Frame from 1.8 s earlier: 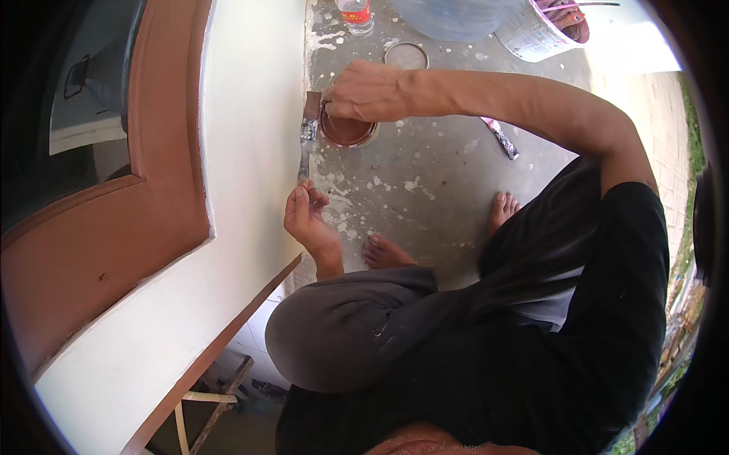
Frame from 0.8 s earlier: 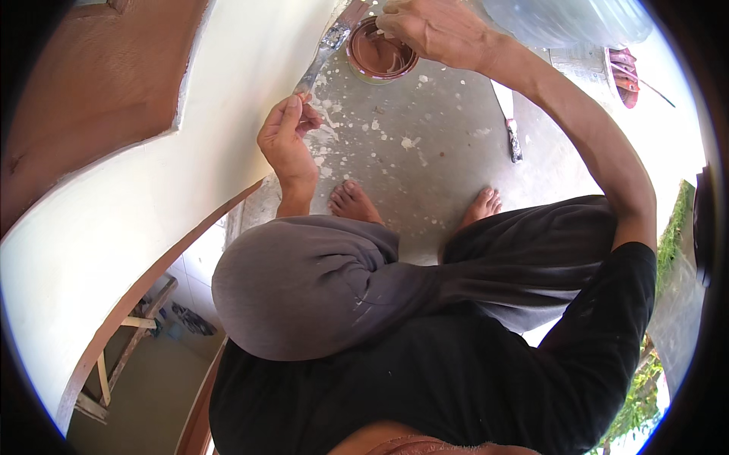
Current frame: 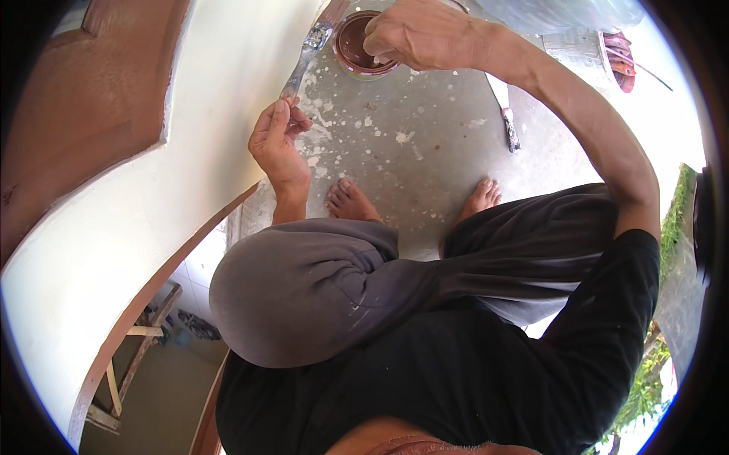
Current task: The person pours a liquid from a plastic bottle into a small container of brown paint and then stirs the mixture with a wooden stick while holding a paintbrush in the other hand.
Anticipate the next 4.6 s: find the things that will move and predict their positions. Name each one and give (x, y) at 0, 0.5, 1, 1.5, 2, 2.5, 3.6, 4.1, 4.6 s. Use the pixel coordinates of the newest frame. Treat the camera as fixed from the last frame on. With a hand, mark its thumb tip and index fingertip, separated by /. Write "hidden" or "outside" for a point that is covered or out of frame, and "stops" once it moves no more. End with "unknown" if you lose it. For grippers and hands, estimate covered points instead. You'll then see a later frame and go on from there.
paintbrush with brown bristles: (310, 50) (311, 50) (309, 49) (294, 52) (301, 55) (305, 53) (308, 50) (306, 49) (302, 49)
wooden stirring stick: (377, 59) (362, 26) (377, 59) (371, 58) (364, 57) (363, 32) (362, 54) (381, 30) (351, 51)
right hand: (391, 44)/(389, 40) (384, 29)/(382, 25) (395, 48)/(399, 46) (379, 27)/(384, 22) (381, 46)/(384, 42) (380, 25)/(384, 22) (380, 54)/(384, 48) (392, 19)/(390, 14) (369, 40)/(371, 37)

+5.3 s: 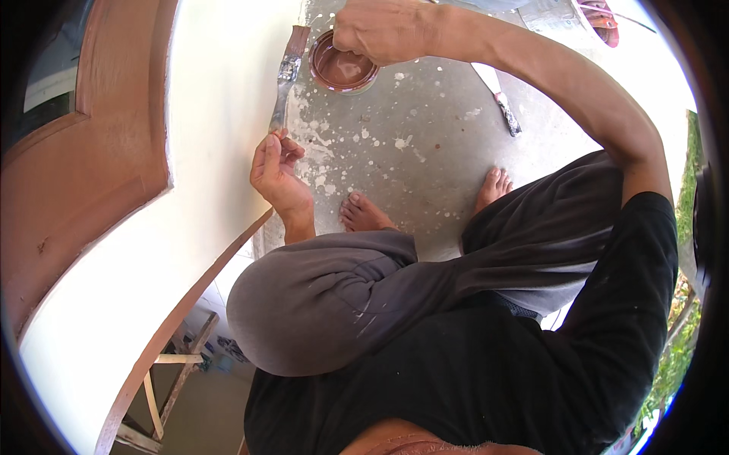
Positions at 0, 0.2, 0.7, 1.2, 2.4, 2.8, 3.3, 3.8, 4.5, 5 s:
wooden stirring stick: (329, 65) (330, 63) (349, 73) (335, 54) (329, 59) (331, 59) (334, 60) (338, 72) (335, 53) (337, 72)
right hand: (358, 52)/(364, 45) (343, 56)/(350, 48) (353, 57)/(352, 50) (351, 47)/(352, 41) (348, 51)/(350, 45) (364, 49)/(366, 44) (345, 49)/(346, 45) (356, 57)/(360, 53) (347, 44)/(350, 39) (355, 56)/(356, 56)

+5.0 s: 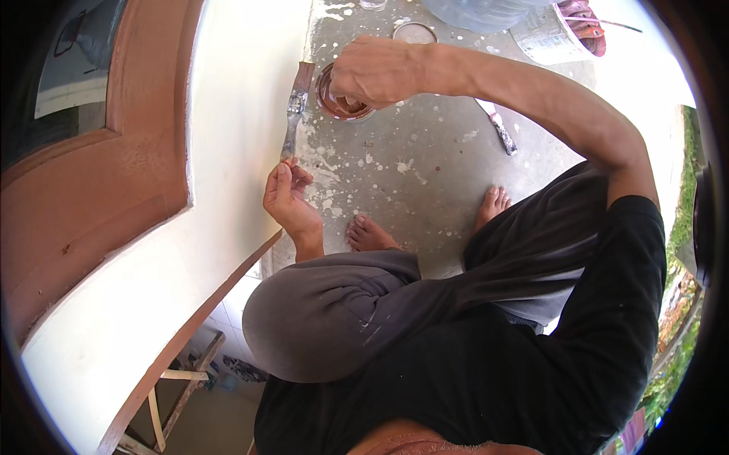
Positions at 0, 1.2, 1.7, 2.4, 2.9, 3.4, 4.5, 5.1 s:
wooden stirring stick: (342, 101) (337, 91) (350, 101) (341, 88) (344, 99) hidden (350, 88) (350, 89)
right hand: (358, 87)/(359, 86) (357, 82)/(355, 75) (367, 91)/(366, 83) (355, 77)/(355, 72) (360, 88)/(361, 83) (364, 81)/(373, 77) (361, 75)/(361, 71) (360, 80)/(360, 73)

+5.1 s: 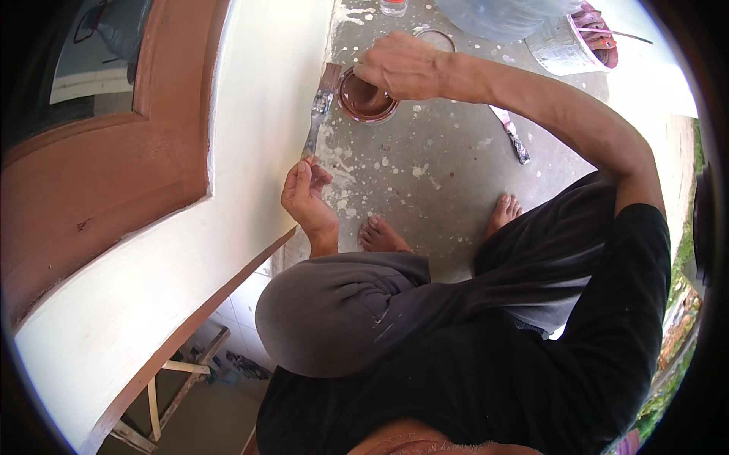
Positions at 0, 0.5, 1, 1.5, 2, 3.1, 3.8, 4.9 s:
wooden stirring stick: (371, 91) (365, 88) (361, 93) (368, 100) hidden (375, 90) (363, 85) (366, 106)
right hand: (382, 84)/(382, 76) (378, 82)/(380, 79) (374, 86)/(376, 80) (382, 92)/(386, 86) (384, 85)/(386, 76) (380, 81)/(383, 74) (375, 80)/(379, 74) (385, 99)/(381, 94)

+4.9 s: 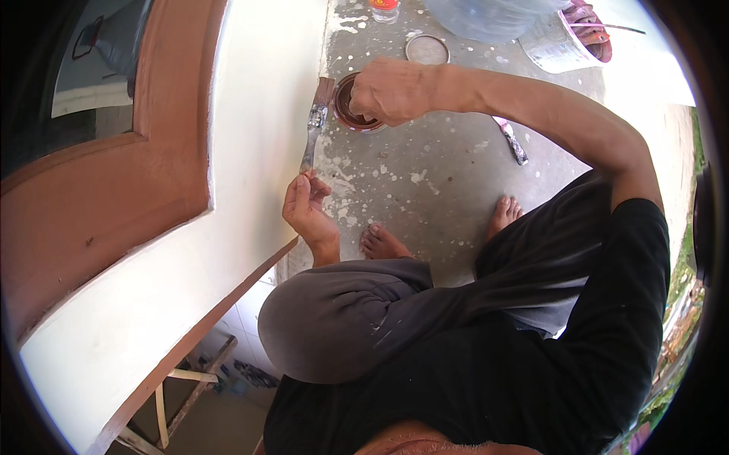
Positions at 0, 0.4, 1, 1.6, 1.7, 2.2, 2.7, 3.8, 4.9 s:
wooden stirring stick: (360, 116) (364, 115) (352, 105) (364, 97) (348, 101) (355, 99) (361, 98) (360, 96) (357, 91)
right hand: (378, 108)/(374, 103) (378, 104)/(376, 99) (365, 96)/(366, 93) (374, 86)/(372, 80) (364, 92)/(359, 87) (373, 105)/(368, 102) (376, 87)/(375, 85) stops

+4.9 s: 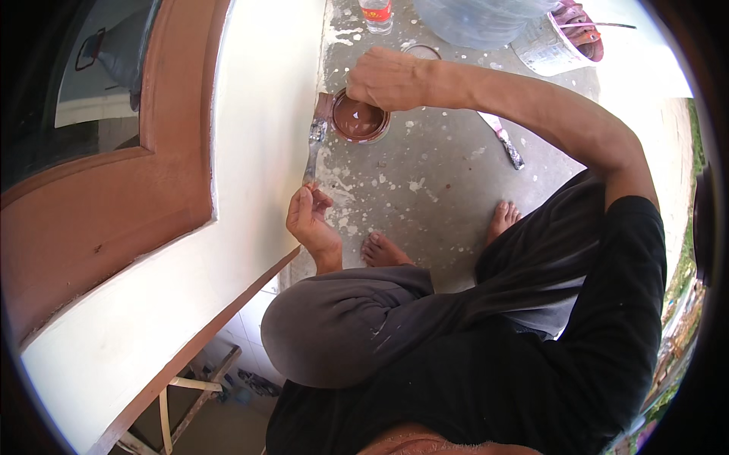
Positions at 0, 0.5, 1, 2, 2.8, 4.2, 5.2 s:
wooden stirring stick: (353, 104) (358, 112) (363, 121) (345, 116) (352, 112) (365, 125) (361, 108)
right hand: (369, 94)/(369, 91) (364, 115)/(360, 111) (381, 110)/(380, 106) (354, 107)/(358, 105) (364, 99)/(367, 95) (370, 110)/(373, 105) (372, 103)/(372, 99)

